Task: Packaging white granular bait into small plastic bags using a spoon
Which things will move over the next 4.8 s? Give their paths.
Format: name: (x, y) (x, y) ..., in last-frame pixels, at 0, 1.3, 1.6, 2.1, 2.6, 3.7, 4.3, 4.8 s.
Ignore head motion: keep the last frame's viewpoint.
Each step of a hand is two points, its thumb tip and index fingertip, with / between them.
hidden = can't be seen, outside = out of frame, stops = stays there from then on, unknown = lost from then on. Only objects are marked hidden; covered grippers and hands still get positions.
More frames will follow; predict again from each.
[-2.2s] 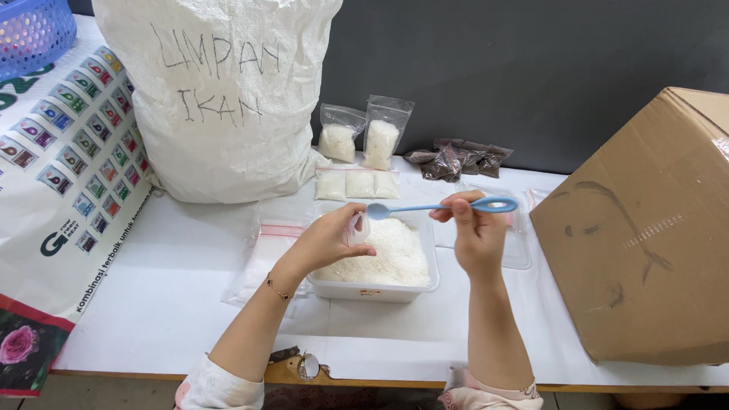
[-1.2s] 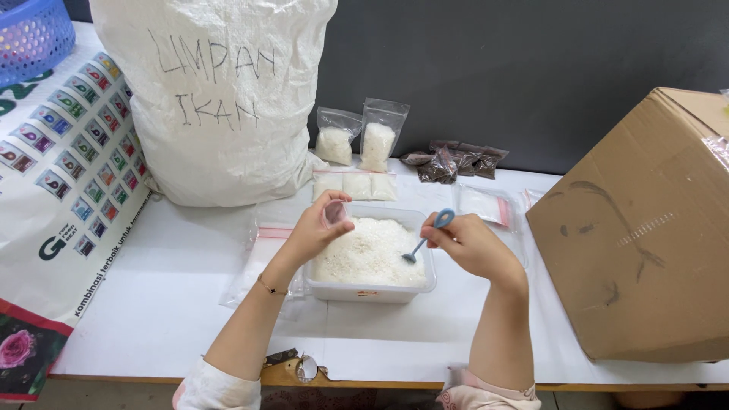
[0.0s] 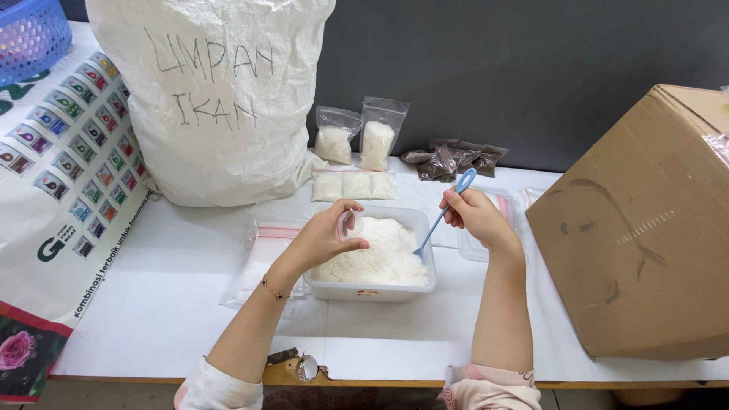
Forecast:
blue plastic spoon: (443, 213) (432, 206) (448, 211) (436, 228) (437, 217) (453, 202) (425, 200) (446, 200)
small clear zip bag with red seal: (346, 227) (352, 229) (326, 209) (321, 210) (335, 215) (350, 228) stops
left hand: (367, 249)/(359, 212) (368, 255)/(361, 215) (346, 215)/(340, 188) (327, 202)/(329, 184) (359, 229)/(349, 198) (368, 255)/(363, 211) stops
right hand: (446, 193)/(442, 209) (451, 194)/(436, 204) (456, 197)/(448, 210) (436, 220)/(435, 234) (436, 208)/(437, 224) (471, 177)/(460, 189) (448, 180)/(433, 190) (473, 187)/(454, 196)

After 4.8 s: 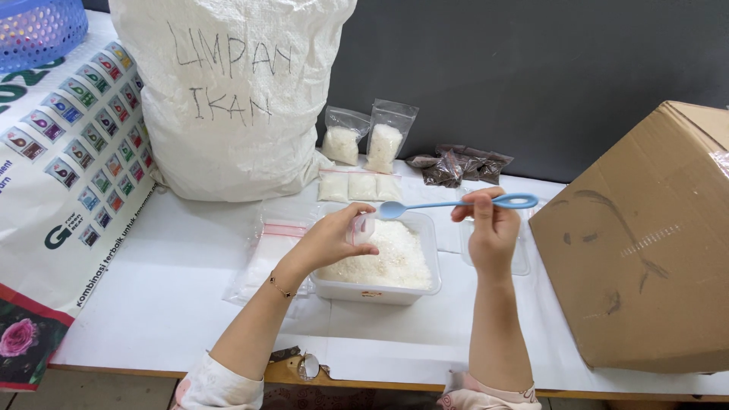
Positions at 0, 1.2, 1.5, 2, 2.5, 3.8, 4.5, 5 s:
blue plastic spoon: (456, 204) (454, 218) (455, 213) (446, 196) (433, 206) (428, 224) (462, 232) (472, 225)
small clear zip bag with red seal: (361, 229) (354, 224) (356, 225) (361, 230) (362, 229) (357, 225) (329, 206) (359, 227)
left hand: (377, 259)/(372, 213) (376, 244)/(366, 206) (376, 246)/(368, 206) (377, 257)/(374, 213) (376, 257)/(372, 215) (378, 242)/(371, 203) (333, 191)/(334, 176) (377, 244)/(375, 205)
right hand: (483, 192)/(463, 201) (465, 197)/(457, 209) (467, 192)/(459, 203) (477, 176)/(461, 187) (456, 189)/(440, 199) (459, 220)/(439, 224) (484, 219)/(463, 233) (510, 216)/(489, 223)

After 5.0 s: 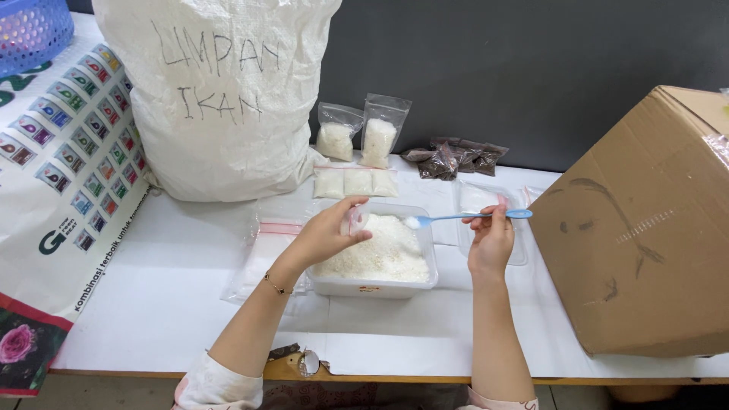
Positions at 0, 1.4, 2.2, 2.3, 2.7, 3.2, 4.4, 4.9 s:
blue plastic spoon: (467, 216) (439, 218) stops
small clear zip bag with red seal: (353, 222) (321, 205) (379, 210) (379, 209) (362, 201) (364, 221) (365, 234) (366, 233)
left hand: (372, 239)/(368, 199) (323, 185)/(316, 170) (374, 227)/(370, 200) (378, 237)/(373, 210) (370, 219)/(360, 204) (365, 213)/(365, 211) (378, 230)/(351, 184) (376, 226)/(356, 196)
right hand: (504, 206)/(484, 214) (482, 204)/(481, 198) (368, 219)/(382, 206) (366, 224)/(378, 213) (369, 226)/(373, 214) (369, 235)/(376, 225) (375, 228)/(378, 218) (377, 232)/(377, 205)

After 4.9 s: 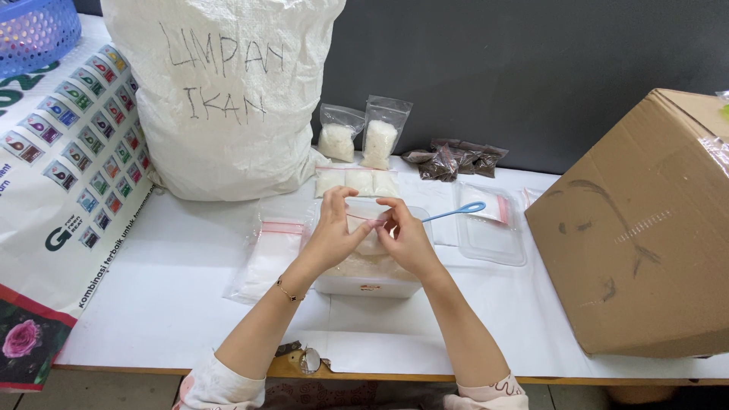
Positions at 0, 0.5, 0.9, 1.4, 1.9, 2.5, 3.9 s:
small clear zip bag with red seal: (367, 231) (370, 225) (374, 228) (351, 221) (357, 222) (359, 222) (368, 236)
left hand: (376, 224)/(358, 194) (361, 215)/(357, 199) (369, 217)/(370, 209) (344, 197)/(343, 198) (358, 214)/(359, 210) (359, 215)/(362, 212) (367, 223)/(375, 227)
right hand: (378, 230)/(377, 204) (386, 219)/(389, 205) (384, 217)/(388, 203) (513, 200)/(511, 195) (451, 195)/(446, 196) (461, 191)/(454, 192) (454, 200)/(450, 204)

